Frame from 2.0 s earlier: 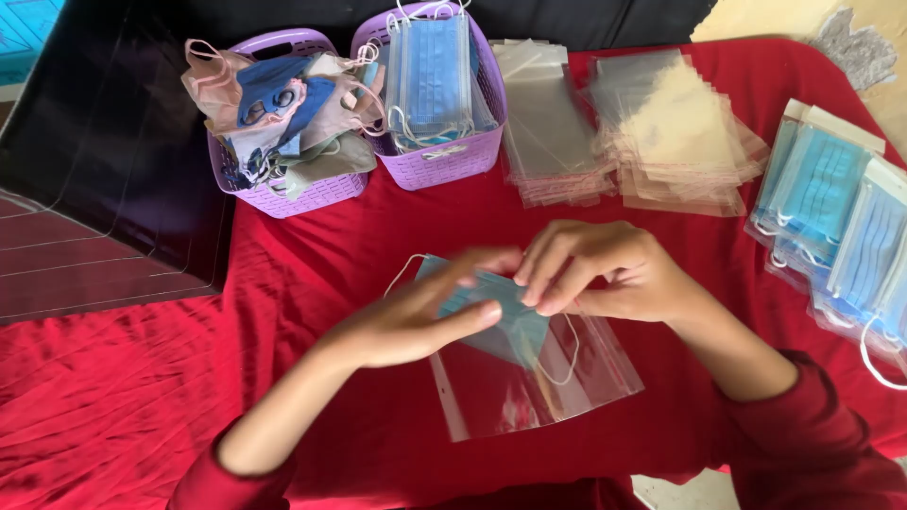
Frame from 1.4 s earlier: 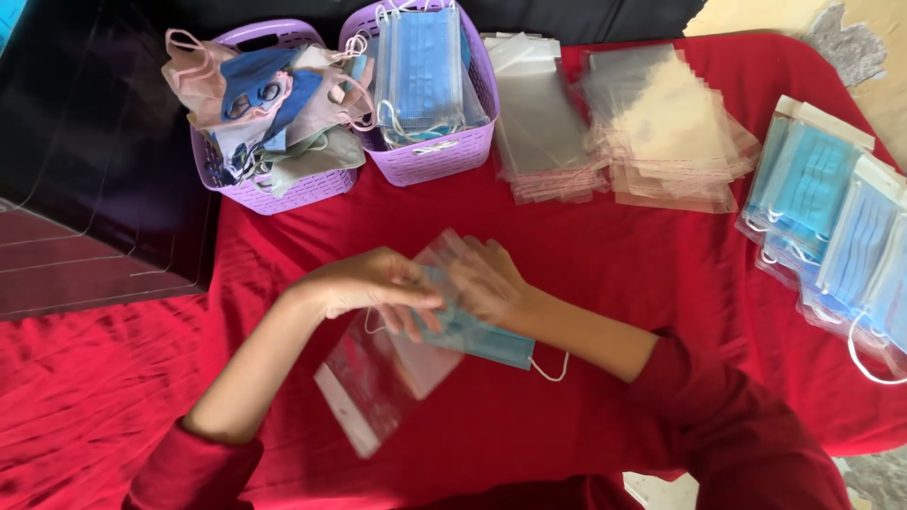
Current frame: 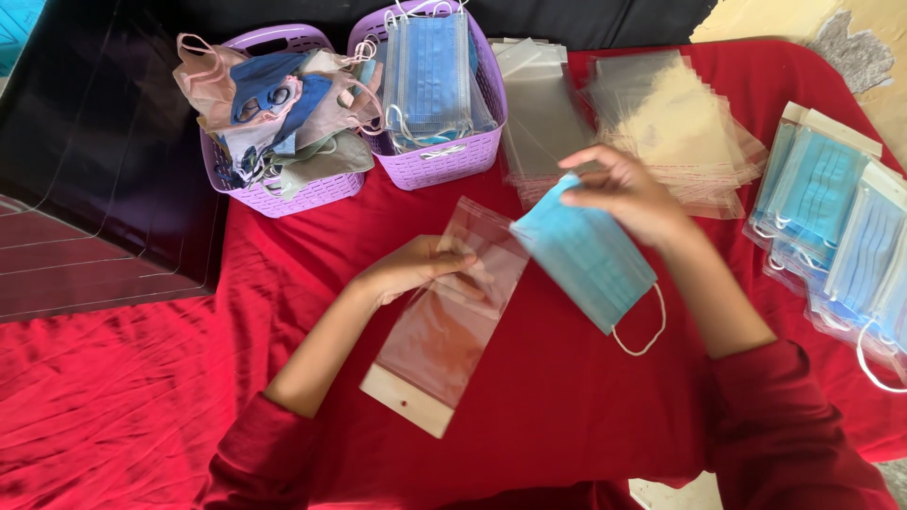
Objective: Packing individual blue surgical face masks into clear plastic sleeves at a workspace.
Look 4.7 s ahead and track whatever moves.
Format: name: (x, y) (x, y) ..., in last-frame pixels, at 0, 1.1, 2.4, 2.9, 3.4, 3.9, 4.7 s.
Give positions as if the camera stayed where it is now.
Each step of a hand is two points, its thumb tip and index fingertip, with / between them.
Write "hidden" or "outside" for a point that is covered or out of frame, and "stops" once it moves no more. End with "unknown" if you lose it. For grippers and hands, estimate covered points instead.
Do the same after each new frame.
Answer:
turquoise surgical mask: (584, 255) (598, 273) (559, 271) (558, 271) (532, 288) (516, 244) (489, 267)
clear plastic sleeve with white header: (446, 315) (451, 323) (448, 316) (450, 316) (452, 318) (460, 297) (468, 294)
left hand: (481, 260)/(483, 264) (501, 300)/(504, 298) (501, 281)/(498, 284) (501, 279)/(499, 282) (491, 284)/(493, 278) (493, 258)/(500, 249) (505, 237)/(506, 236)
right hand: (571, 199)/(568, 162) (552, 238)/(546, 221) (522, 224)/(511, 222) (570, 238)/(562, 233) (542, 245)/(532, 247) (541, 214)/(547, 189) (521, 224)/(518, 198)

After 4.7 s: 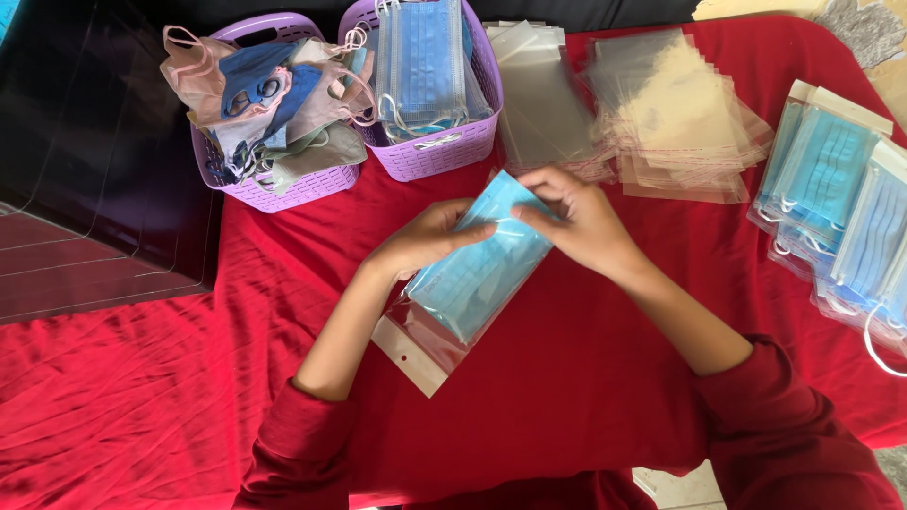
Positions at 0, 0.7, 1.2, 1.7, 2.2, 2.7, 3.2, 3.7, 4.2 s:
turquoise surgical mask: (482, 258) (472, 269) (493, 250) (485, 259) (491, 258) (613, 135) (822, 148) (835, 151) (835, 151)
clear plastic sleeve with white header: (461, 286) (462, 283) (482, 256) (474, 263) (479, 262) (597, 125) (826, 139) (840, 141) (840, 141)
left hand: (500, 227)/(501, 225) (502, 222)/(497, 180) (494, 222)/(484, 184) (508, 278)/(473, 226) (510, 284)/(478, 229) (521, 291)/(507, 228) (511, 279)/(497, 228) (511, 280)/(491, 229) (474, 159)/(467, 130)
right hand: (516, 213)/(513, 186) (519, 218)/(511, 205) (538, 209)/(537, 197) (492, 252)/(476, 212) (492, 255)/(481, 218) (662, 137)/(660, 115) (839, 177)/(895, 150) (527, 201)/(524, 162) (496, 249)/(483, 213)

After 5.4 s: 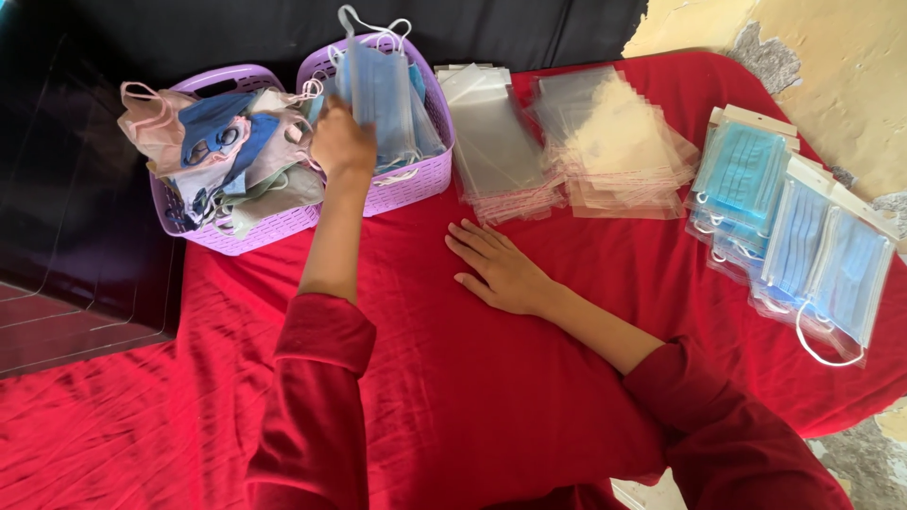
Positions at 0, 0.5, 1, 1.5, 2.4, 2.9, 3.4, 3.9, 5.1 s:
light blue surgical mask: (380, 102) (404, 62) (451, 326) (454, 332) (454, 332) (454, 332) (454, 332) (454, 332) (513, 290)
clear plastic sleeve with white header: (493, 140) (493, 140) (493, 140) (499, 147) (517, 295) (433, 345) (489, 367) (466, 313) (440, 322)
left hand: (373, 126)/(343, 111) (368, 38)/(361, 46) (450, 269)/(441, 253) (457, 254)/(453, 226) (489, 294)/(480, 303) (471, 320)/(479, 310) (487, 343)/(520, 286) (422, 296)/(447, 280) (440, 282)/(443, 277)
right hand: (458, 277)/(444, 242) (497, 230)/(482, 220) (537, 201)/(530, 192) (538, 217)/(542, 208) (553, 269)/(532, 247) (507, 288)/(485, 269) (549, 330)/(537, 342) (441, 292)/(427, 263) (507, 267)/(478, 236)

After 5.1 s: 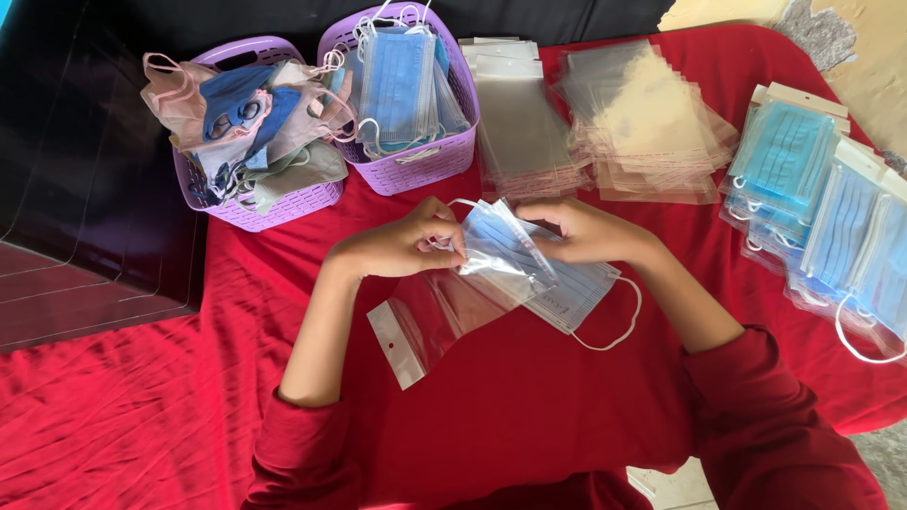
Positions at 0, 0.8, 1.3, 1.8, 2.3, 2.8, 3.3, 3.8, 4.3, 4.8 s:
light blue surgical mask: (539, 269) (539, 299) (566, 248) (586, 242) (572, 254) (567, 271) (572, 283) (548, 267) (506, 228) (503, 203)
clear plastic sleeve with white header: (461, 300) (487, 327) (440, 275) (435, 298) (437, 299) (436, 294) (433, 300) (428, 293) (428, 275) (438, 263)
left hand: (460, 260)/(463, 256) (500, 296)/(500, 295) (454, 237)/(463, 238) (472, 265)/(476, 265) (477, 265)/(481, 257) (480, 258)/(489, 255) (496, 268)/(499, 264) (480, 247)/(477, 249) (476, 225)/(477, 228) (469, 214)/(472, 210)
right hand: (529, 247)/(500, 214) (510, 261)/(478, 239) (526, 211)/(534, 200) (555, 217)/(554, 209) (538, 232)/(535, 213) (525, 251)/(522, 232) (525, 273)/(523, 234) (525, 268)/(511, 207) (551, 163)/(550, 132) (547, 175)/(559, 136)

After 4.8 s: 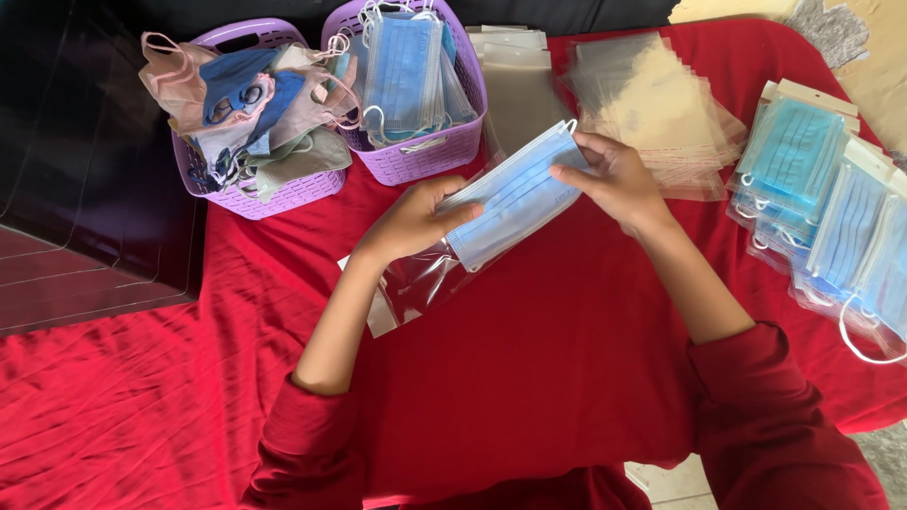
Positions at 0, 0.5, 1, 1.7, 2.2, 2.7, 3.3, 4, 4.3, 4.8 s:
light blue surgical mask: (513, 197) (505, 224) (480, 234) (471, 244) (480, 239) (474, 240) (466, 264) (837, 75) (827, 165) (838, 169)
clear plastic sleeve with white header: (442, 256) (445, 256) (452, 251) (454, 248) (468, 242) (464, 243) (459, 270) (839, 66) (831, 157) (842, 161)
left hand: (476, 207)/(478, 204) (487, 214)/(488, 212) (495, 204)/(506, 181) (481, 205)/(469, 161) (496, 224)/(491, 189) (491, 230)/(474, 188) (457, 234)/(445, 225) (465, 205)/(471, 208) (462, 211)/(469, 213) (463, 214)/(472, 214)
right hand: (555, 169)/(569, 130) (548, 188)/(553, 180) (521, 204)/(521, 194) (534, 205)/(519, 210) (523, 211)/(547, 176) (492, 241)/(486, 197) (489, 252)/(483, 196) (854, 119)/(888, 100) (821, 192)/(899, 167) (584, 151)/(597, 98)

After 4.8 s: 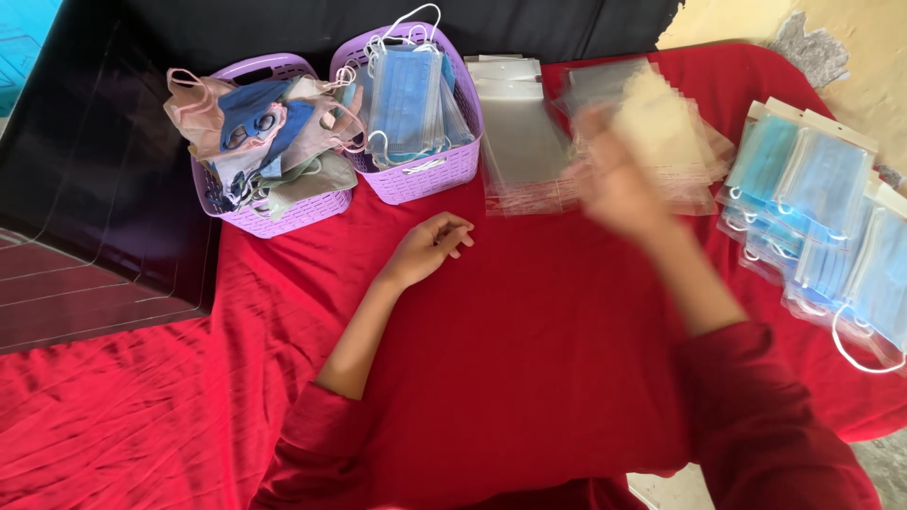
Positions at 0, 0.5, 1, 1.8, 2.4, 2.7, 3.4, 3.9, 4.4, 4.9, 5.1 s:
light blue surgical mask: (405, 103) (405, 103) (405, 101) (492, 253) (483, 339) (483, 339) (483, 339) (483, 339) (492, 348) (520, 313) (518, 307)
clear plastic sleeve with white header: (522, 133) (522, 133) (522, 133) (522, 133) (526, 155) (521, 183) (489, 229) (536, 315) (451, 322) (418, 305) (447, 311)
left hand: (464, 230)/(473, 229) (426, 155)/(434, 155) (380, 135)/(362, 105) (458, 192)/(466, 185) (514, 225)/(522, 163) (525, 195)/(535, 193) (566, 270)/(566, 231) (549, 303)/(542, 261) (455, 326)/(464, 324) (459, 290)/(460, 275) (479, 289)/(483, 276)
right hand: (577, 168)/(587, 118) (475, 279)/(459, 234) (477, 279)/(461, 233) (529, 220)/(528, 203) (540, 199)/(538, 192) (556, 185)/(547, 175) (557, 233)/(561, 231) (545, 282)/(552, 298) (467, 302)/(460, 286) (490, 282)/(483, 265) (497, 271)/(481, 250)

